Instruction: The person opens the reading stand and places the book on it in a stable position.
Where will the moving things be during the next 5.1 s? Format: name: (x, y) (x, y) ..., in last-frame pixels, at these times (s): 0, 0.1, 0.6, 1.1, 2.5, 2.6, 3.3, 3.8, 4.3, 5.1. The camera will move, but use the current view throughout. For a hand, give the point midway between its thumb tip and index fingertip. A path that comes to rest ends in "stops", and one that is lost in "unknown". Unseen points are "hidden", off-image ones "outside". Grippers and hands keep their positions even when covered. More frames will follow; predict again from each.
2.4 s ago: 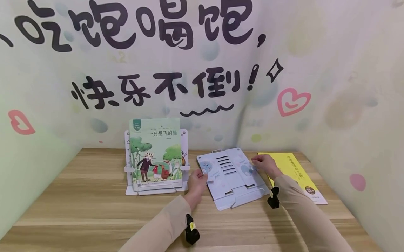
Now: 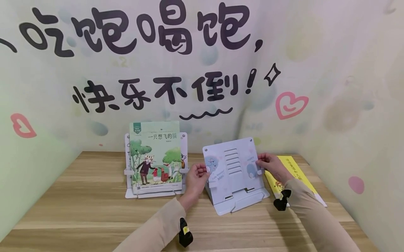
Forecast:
light blue folding reading stand: (235, 174) (236, 174) (237, 174) (236, 175) (232, 174) (232, 175) (229, 177) (227, 178) (226, 181) (227, 182)
left hand: (207, 170) (208, 170) (210, 171) (207, 169) (247, 151) (249, 152) (248, 158) (244, 162) (243, 166) (242, 166)
right hand: (256, 160) (256, 161) (259, 161) (261, 165) (258, 183) (257, 184) (261, 181) (261, 173) (257, 174) (258, 168)

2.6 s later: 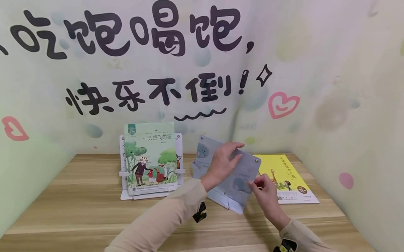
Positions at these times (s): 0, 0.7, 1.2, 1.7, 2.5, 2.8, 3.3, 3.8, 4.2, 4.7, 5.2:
light blue folding reading stand: (227, 174) (223, 176) (221, 177) (221, 180) (221, 181) (220, 181) (217, 185) stops
left hand: (242, 151) (241, 157) (237, 161) (236, 164) (236, 165) (235, 166) (237, 172) (233, 171) (230, 170) (231, 170) (234, 171)
right hand: (251, 182) (255, 179) (255, 171) (252, 173) (252, 167) (253, 167) (243, 177) (231, 185) (226, 195) stops

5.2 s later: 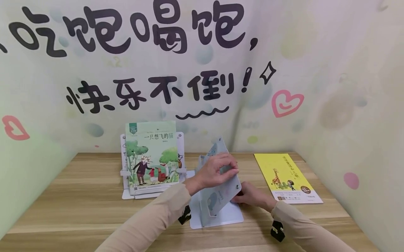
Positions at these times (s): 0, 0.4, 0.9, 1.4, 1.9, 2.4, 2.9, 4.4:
light blue folding reading stand: (218, 185) (218, 185) (218, 185) (218, 186) (217, 184) (218, 184) (224, 183) (228, 168)
left hand: (236, 171) (238, 172) (239, 172) (236, 163) (212, 147) (213, 150) (210, 151) (201, 161)
right hand: (228, 197) (228, 196) (228, 196) (230, 202) (220, 213) (220, 210) (241, 205) (254, 160)

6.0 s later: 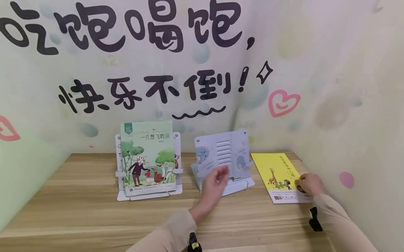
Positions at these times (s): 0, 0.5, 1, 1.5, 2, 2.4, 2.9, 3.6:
yellow book with giraffe cover: (282, 177) (280, 178) (280, 185) (282, 187) (279, 176) (256, 150) (230, 133) (226, 146)
left hand: (227, 172) (246, 193) (260, 197) (266, 204) (257, 198) (236, 170) (208, 150) (206, 158)

